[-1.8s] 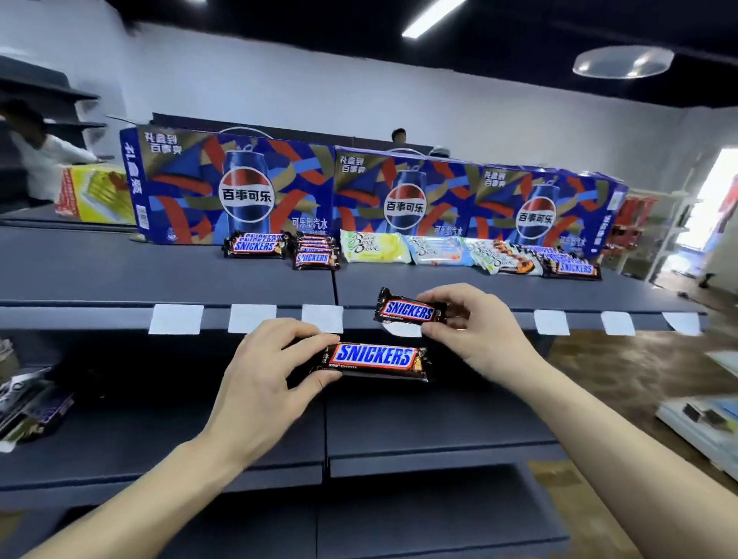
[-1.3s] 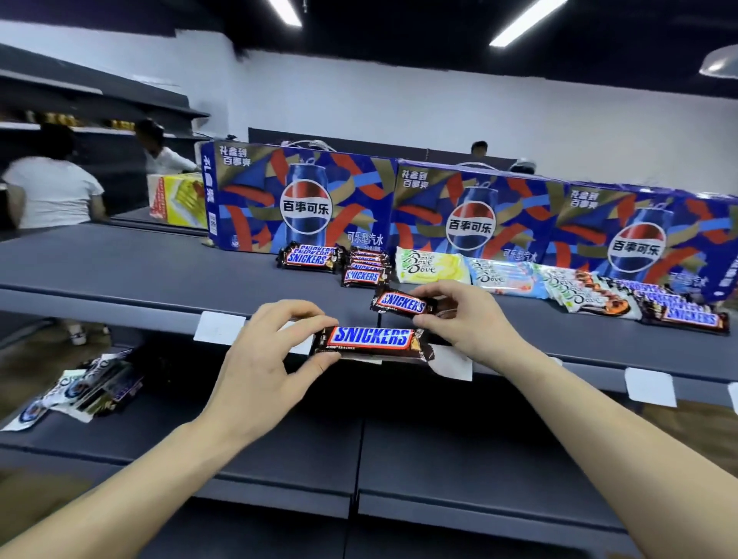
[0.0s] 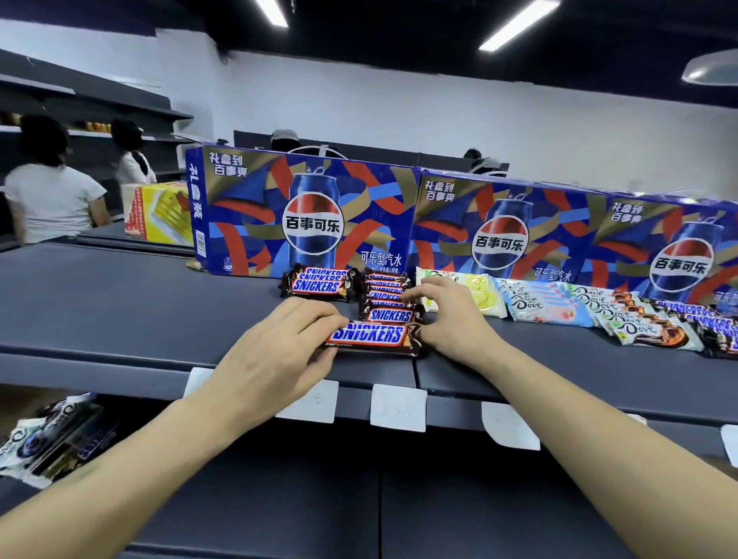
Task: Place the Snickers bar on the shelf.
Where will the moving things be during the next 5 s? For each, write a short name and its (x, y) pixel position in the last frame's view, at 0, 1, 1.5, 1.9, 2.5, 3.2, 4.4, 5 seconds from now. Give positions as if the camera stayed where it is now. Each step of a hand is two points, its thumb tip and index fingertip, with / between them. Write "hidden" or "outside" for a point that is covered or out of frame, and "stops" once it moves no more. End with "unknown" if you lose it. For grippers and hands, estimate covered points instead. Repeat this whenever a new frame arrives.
long Snickers bar: (369, 337) (659, 363) outside outside outside stops
left hand: (329, 345)/(338, 321) (619, 373)/(618, 344) (713, 368)/(724, 344) (735, 362)/outside outside outside/(728, 380) (161, 549)/(156, 520) (110, 501)/(94, 489)
right hand: (417, 330)/(402, 299) (697, 379)/(680, 346) outside outside outside outside (200, 527)/(196, 481) (144, 477)/(156, 445)

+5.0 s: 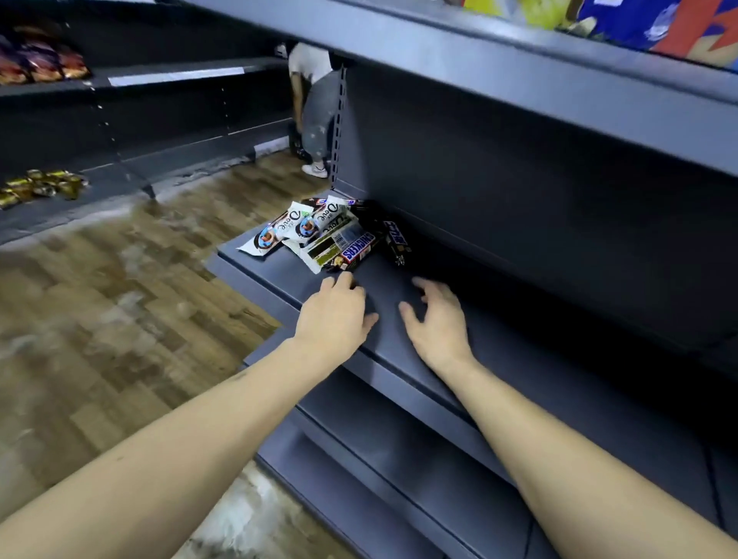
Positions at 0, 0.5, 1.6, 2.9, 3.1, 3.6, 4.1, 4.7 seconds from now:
long Snickers bar: (355, 250) (360, 256) (439, 330) (551, 478) outside hidden hidden hidden
long Snickers bar: (395, 240) (406, 256) (524, 353) (592, 407) (708, 477) hidden hidden hidden
left hand: (376, 312)/(359, 293) (386, 307)/(363, 276) (445, 367)/(432, 318) (506, 451)/(542, 433) outside/(661, 545) unknown
right hand: (403, 304)/(415, 277) (398, 272)/(412, 263) (549, 373)/(556, 358) (621, 455)/(632, 417) outside unknown

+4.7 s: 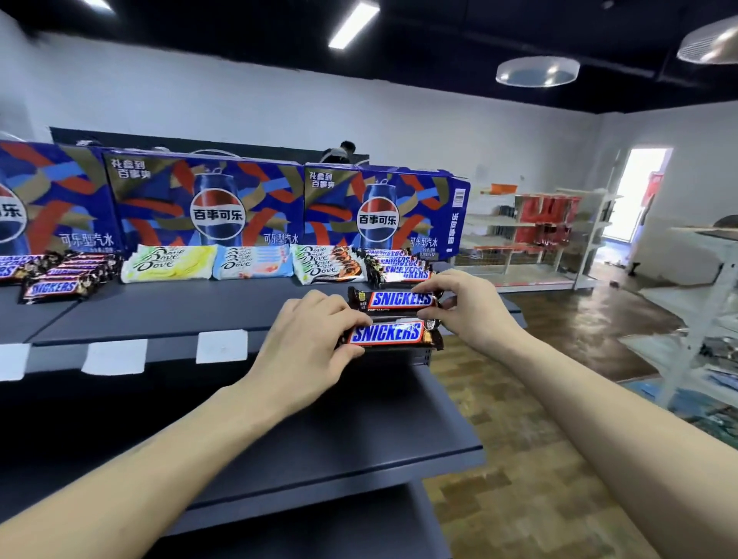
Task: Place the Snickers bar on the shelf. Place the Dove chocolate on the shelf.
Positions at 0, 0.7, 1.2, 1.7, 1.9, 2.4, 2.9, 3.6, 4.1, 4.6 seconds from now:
long Snickers bar: (389, 334) (426, 301) (417, 291) stops
long Snickers bar: (398, 300) (418, 287) (410, 282) stops
left hand: (363, 347)/(368, 319) (412, 310)/(415, 290) (402, 299)/(405, 278) (407, 298)/(409, 278) (409, 294)/(412, 277) (404, 292)/(404, 268) (327, 330)/(322, 305) outside outside outside
right hand: (420, 314)/(416, 291) (438, 291)/(433, 277) (448, 286)/(427, 274) (440, 271)/(435, 264) (451, 262)/(443, 260) (439, 267)/(435, 263) (364, 322)/(365, 295) (20, 556)/(48, 475) outside outside

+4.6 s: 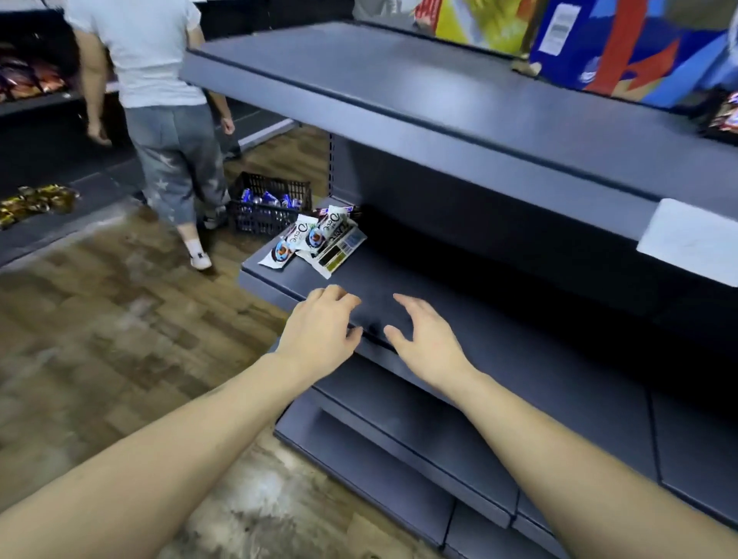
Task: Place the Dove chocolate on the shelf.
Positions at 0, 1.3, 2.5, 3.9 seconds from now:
white Dove chocolate bar: hidden (350, 279) (387, 334) hidden
white Dove chocolate bar: (340, 250) (402, 287) (448, 326) hidden
white Dove chocolate bar: hidden (335, 265) (356, 287) (356, 287)
left hand: (359, 325)/(358, 296) (360, 310)/(357, 291) (364, 340)/(372, 314) unknown
right hand: (390, 326)/(396, 292) (406, 299)/(409, 283) (459, 347)/(475, 317) unknown

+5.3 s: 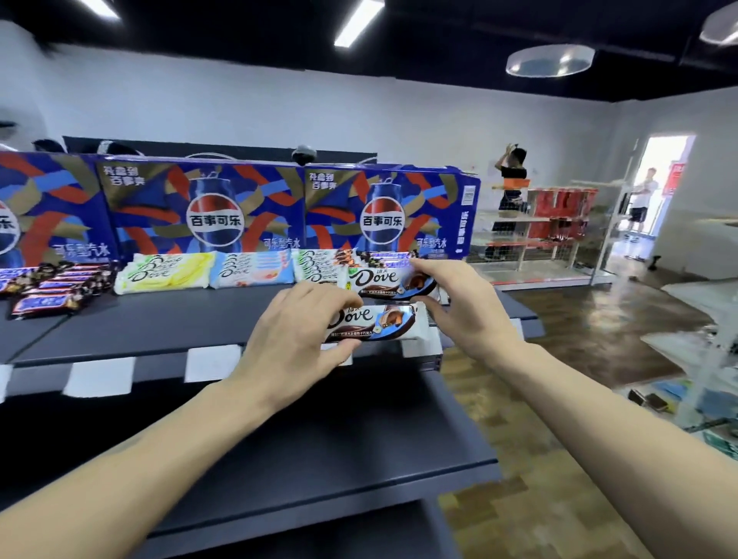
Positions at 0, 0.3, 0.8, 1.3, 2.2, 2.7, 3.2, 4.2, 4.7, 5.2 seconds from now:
white Dove chocolate bar: (372, 322) (437, 294) (448, 246) (448, 236) (442, 242) (455, 247) (452, 257) (451, 255) (454, 262) (454, 262)
white Dove chocolate bar: (392, 280) (452, 265) (471, 243) (454, 253) (448, 254) (462, 257) (462, 257) hidden hidden hidden
left hand: (355, 342)/(356, 306) (417, 313)/(418, 278) (439, 259)/(437, 233) (439, 243)/(440, 225) (433, 247)/(435, 227) (451, 252)/(450, 232) (441, 260)/(442, 251) (463, 261)/(447, 248) (492, 286)/(466, 265) (443, 534)/(383, 426)
right hand: (424, 303)/(417, 261) (471, 285)/(467, 250) (481, 259)/(478, 233) (466, 263)/(459, 249) (455, 263)/(454, 246) (488, 256)/(476, 241) (487, 256)/(477, 246) (477, 264)/(471, 255) (496, 296)/(488, 271) (455, 501)/(415, 412)

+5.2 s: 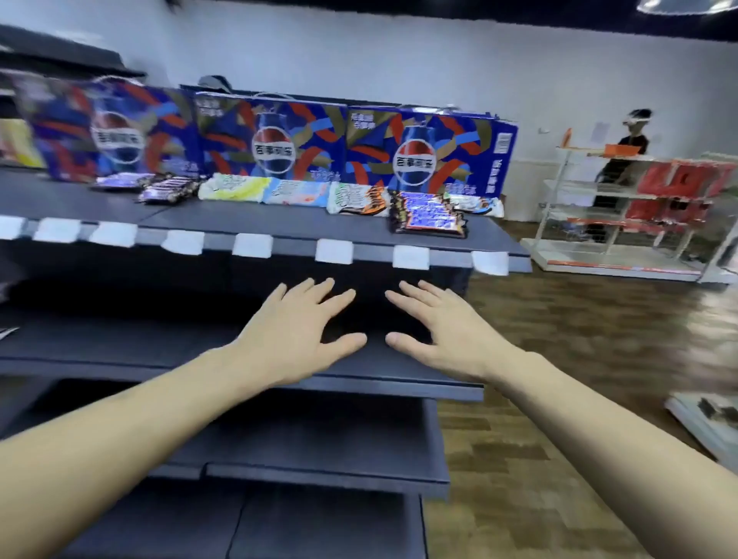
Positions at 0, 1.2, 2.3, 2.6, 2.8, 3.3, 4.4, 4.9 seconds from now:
white Dove chocolate bar: hidden outside outside outside outside (15, 328) (55, 324) (43, 326)
white Dove chocolate bar: hidden outside outside outside outside outside (19, 340) (16, 348)
left hand: (366, 336)/(356, 287) outside outside outside outside outside (13, 335)/(22, 335) outside/(10, 334)
right hand: (390, 335)/(386, 290) outside outside outside outside (21, 339)/(32, 318) (57, 332)/(75, 318) (51, 337)/(63, 316)

